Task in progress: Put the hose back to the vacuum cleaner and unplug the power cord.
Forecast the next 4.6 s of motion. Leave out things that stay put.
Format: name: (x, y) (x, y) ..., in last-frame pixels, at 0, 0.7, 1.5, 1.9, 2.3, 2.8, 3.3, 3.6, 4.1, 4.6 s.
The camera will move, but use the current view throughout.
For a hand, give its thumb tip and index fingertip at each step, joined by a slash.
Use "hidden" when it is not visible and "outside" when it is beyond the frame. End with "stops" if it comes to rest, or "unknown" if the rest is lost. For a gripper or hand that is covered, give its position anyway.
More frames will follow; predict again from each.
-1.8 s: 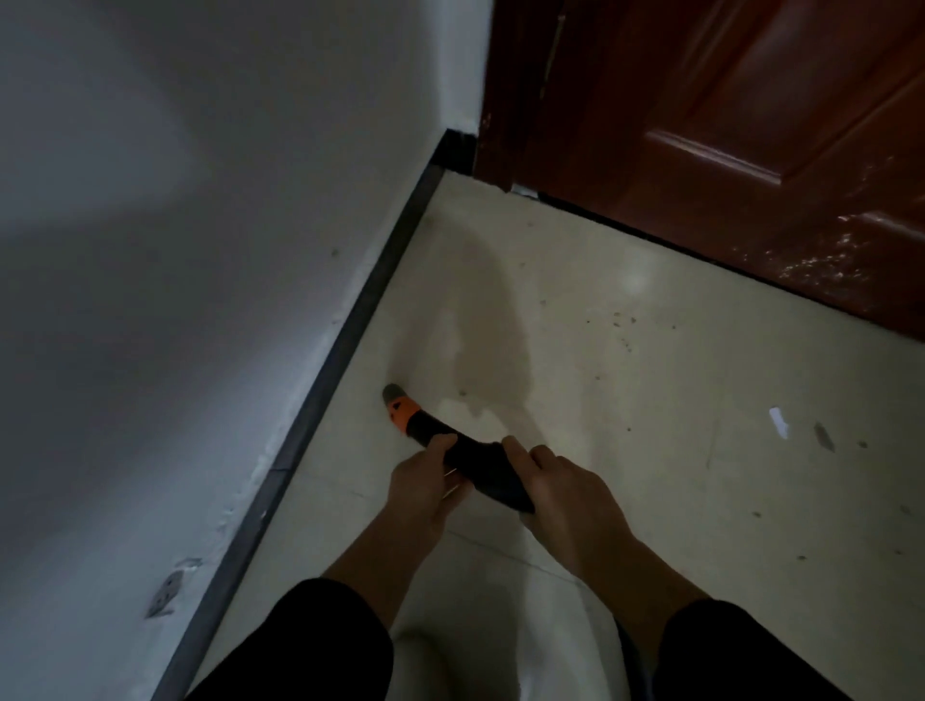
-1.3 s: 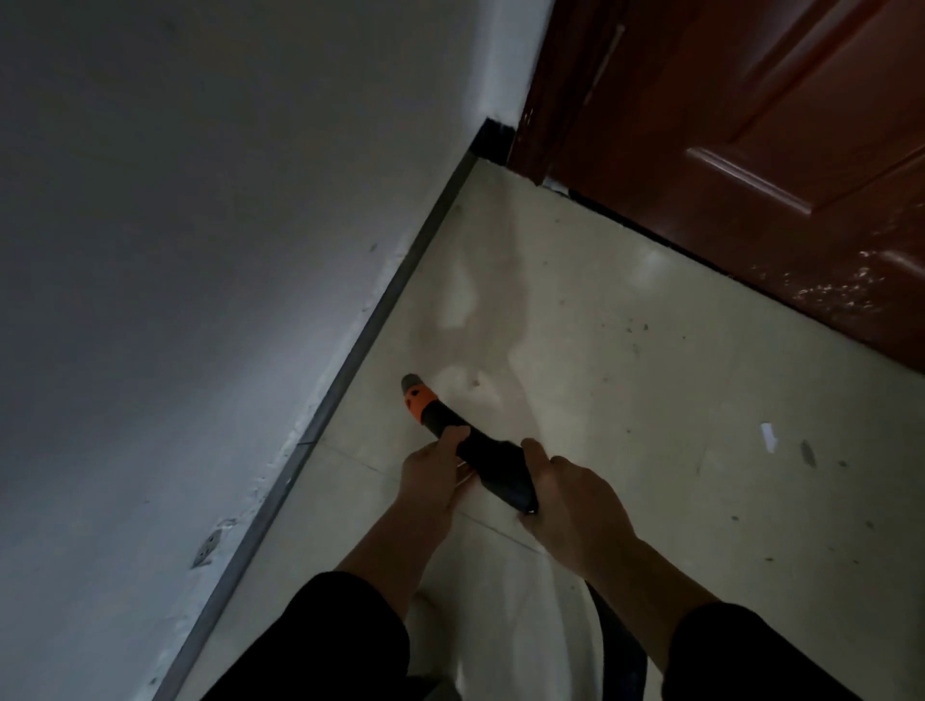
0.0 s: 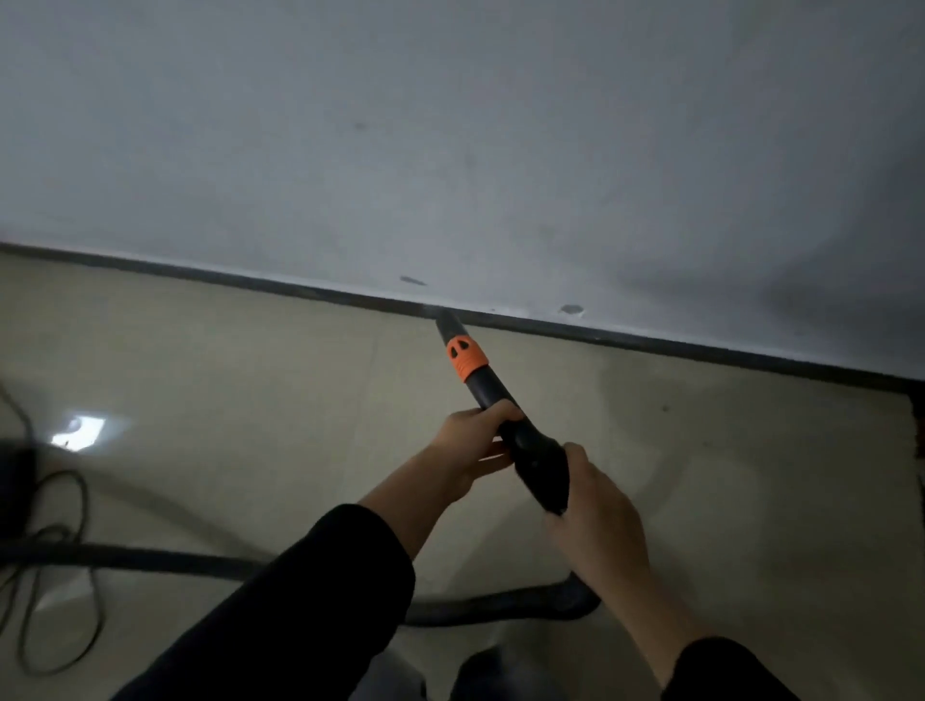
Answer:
black ribbed vacuum hose with nozzle: (523, 437) outside outside outside outside outside outside outside outside outside
left hand: (520, 414)/(516, 419) outside outside outside outside outside outside outside outside outside
right hand: (533, 508)/(551, 455) outside outside outside outside outside outside outside outside outside

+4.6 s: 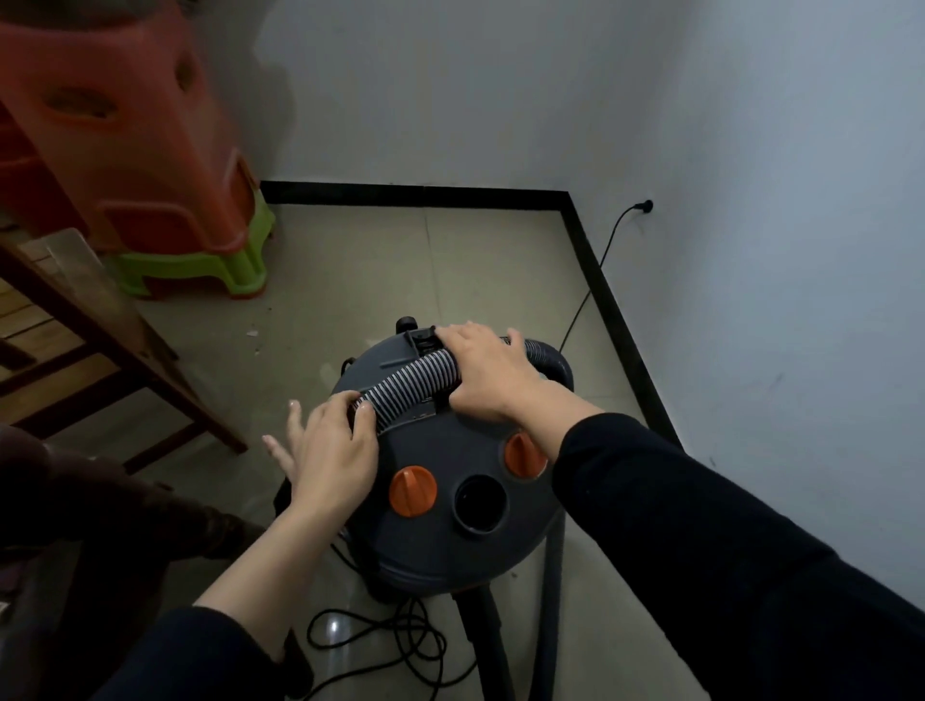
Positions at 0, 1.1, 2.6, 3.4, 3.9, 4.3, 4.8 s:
black ribbed vacuum hose with nozzle: (416, 382) (381, 416) hidden hidden (421, 357) stops
black power cord with plug: (410, 630) (410, 630) (579, 292) (569, 312) (553, 325) (549, 354) (571, 424)
left hand: (360, 399)/(357, 391) (451, 351)/(446, 372) (631, 211)/(625, 219) (601, 225)/(601, 233) (600, 235)/(607, 232) (627, 285)/(630, 288) (653, 391)/(659, 393)
right hand: (454, 387)/(439, 328) (530, 397)/(507, 353) (664, 199)/(654, 193) (636, 210)/(616, 206) (617, 217)/(609, 219) (640, 254)/(633, 257) (673, 355)/(664, 356)

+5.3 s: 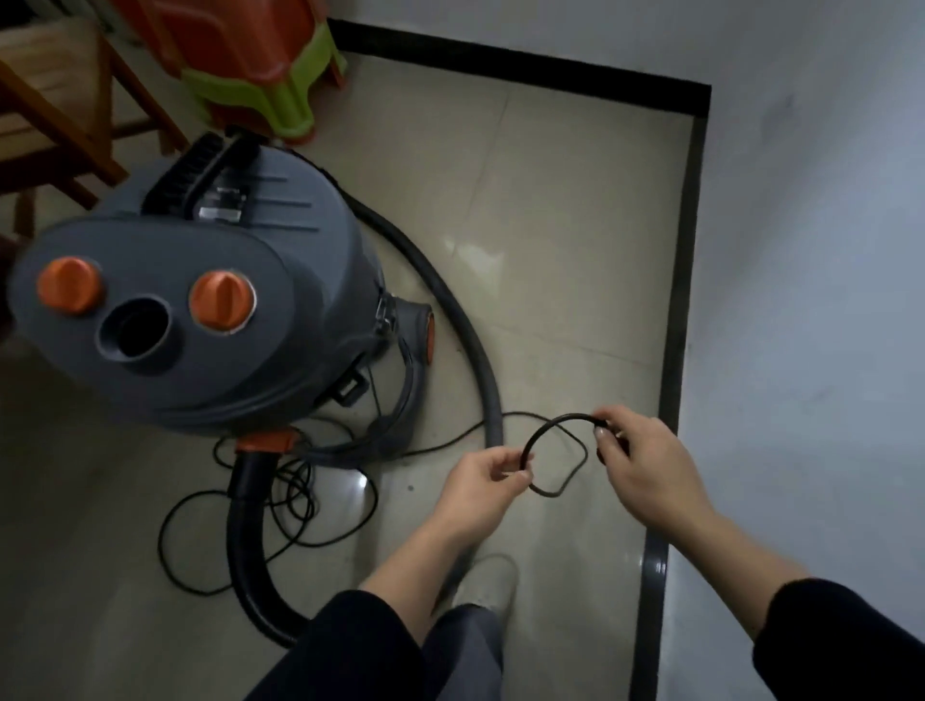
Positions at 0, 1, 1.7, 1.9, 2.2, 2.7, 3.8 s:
black ribbed vacuum hose with nozzle: (460, 325) (473, 529) (435, 576) stops
black power cord with plug: (561, 421) (536, 555) (390, 700) outside (166, 633) (230, 547) outside
left hand: (529, 472)/(538, 459) (443, 587)/(439, 572) (379, 694)/(387, 687) outside (134, 681)/(138, 691) (213, 554)/(216, 558) outside
right hand: (599, 425)/(587, 420) (539, 586)/(540, 594) (400, 700)/outside (347, 677)/(349, 671) (238, 669)/(277, 609) (264, 617)/(289, 570) outside

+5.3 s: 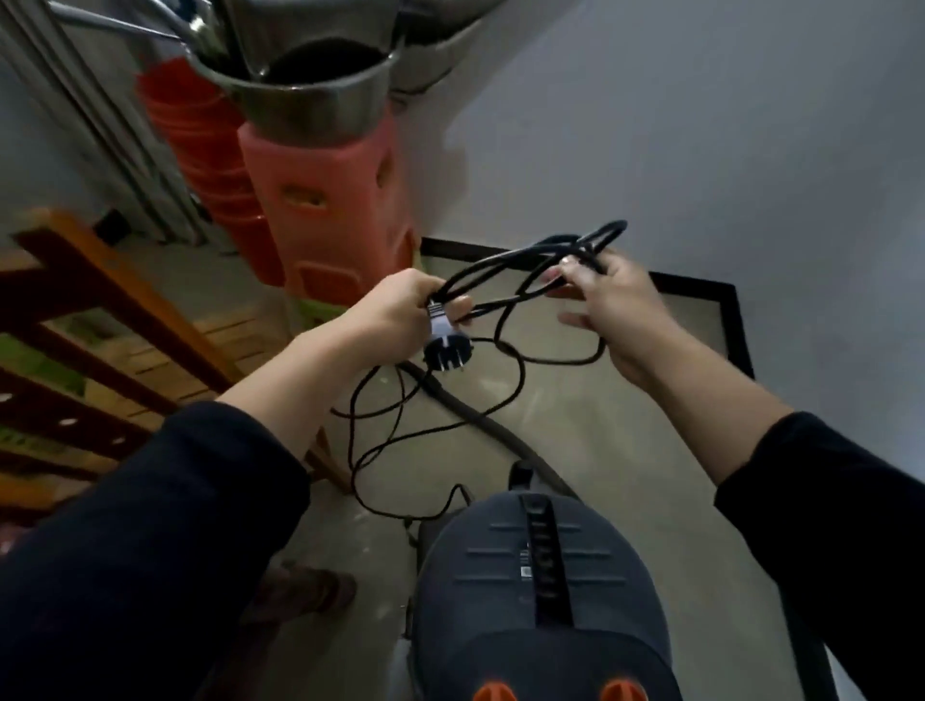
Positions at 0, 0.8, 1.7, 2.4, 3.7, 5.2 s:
black ribbed vacuum hose with nozzle: (491, 428) (491, 428) (491, 428) (491, 428) (703, 663) outside
black power cord with plug: (499, 289) (544, 350) (523, 502) (521, 500) (518, 458) (518, 458)
left hand: (464, 306)/(461, 330) (534, 336)/(499, 349) (507, 481)/(519, 465) (553, 484)/(537, 465) outside (666, 397)/(651, 402)
right hand: (563, 258)/(549, 255) (597, 356)/(599, 326) (567, 470)/(553, 475) (614, 488)/(599, 478) (658, 657)/(665, 657) (821, 597)/(849, 548)

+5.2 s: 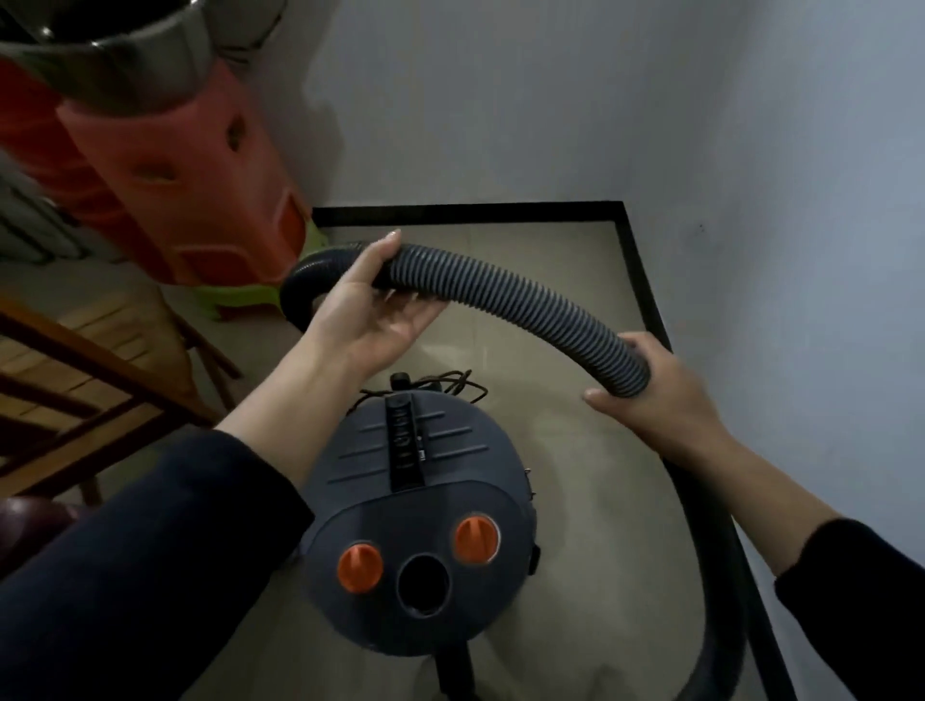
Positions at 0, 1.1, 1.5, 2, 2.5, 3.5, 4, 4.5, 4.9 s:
black ribbed vacuum hose with nozzle: (506, 293) (431, 368) (423, 368) (424, 377) (414, 379) (550, 578) outside outside hidden
grey canister vacuum cleaner: (419, 513) (419, 513) (419, 513) (419, 513) (421, 519) outside outside outside hidden
black power cord with plug: (441, 384) (441, 384) (441, 384) (441, 384) (441, 384) (491, 481) (509, 639) outside outside
left hand: (407, 241)/(424, 261) (369, 380)/(374, 387) (405, 352)/(408, 355) (369, 381)/(367, 388) (365, 393)/(352, 380) (525, 607)/(519, 553) outside outside unknown
right hand: (586, 394)/(606, 350) (503, 373)/(486, 353) (442, 378)/(419, 364) (480, 390)/(471, 379) (384, 441)/(424, 375) (573, 684)/(605, 628) outside outside unknown

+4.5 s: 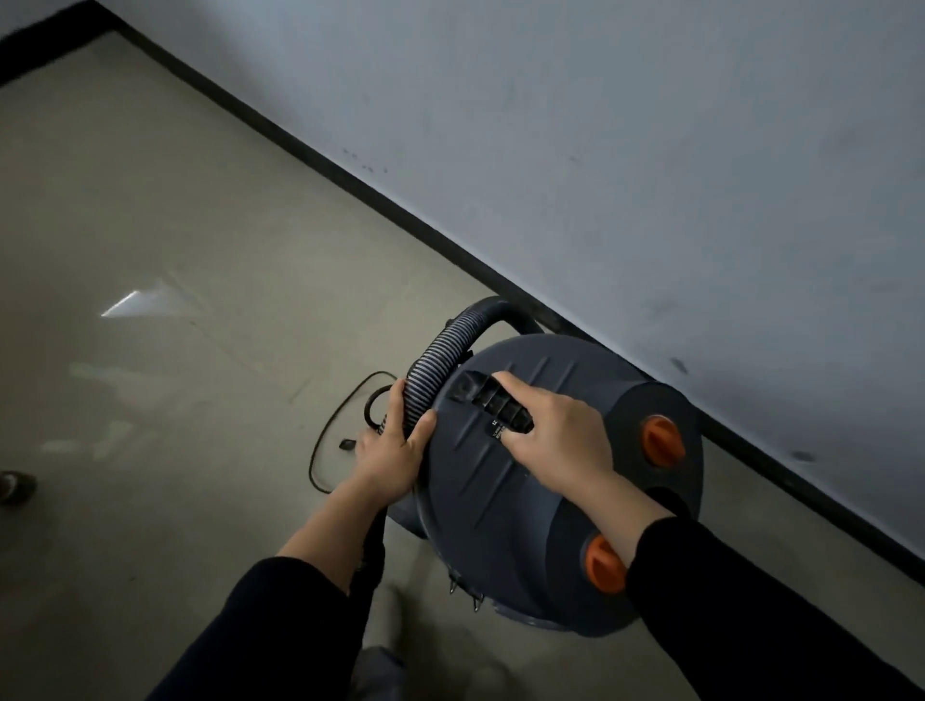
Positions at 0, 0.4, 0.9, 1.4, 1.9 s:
black ribbed vacuum hose with nozzle: (441, 354) (630, 483) (869, 664) outside outside
grey canister vacuum cleaner: (556, 477) (732, 614) outside outside outside
black power cord with plug: (361, 419) (558, 539) outside outside outside
left hand: (442, 404)/(406, 369) (631, 549)/(581, 496) outside/(804, 668) outside outside
right hand: (499, 419)/(491, 360) (727, 578)/(717, 510) outside outside outside

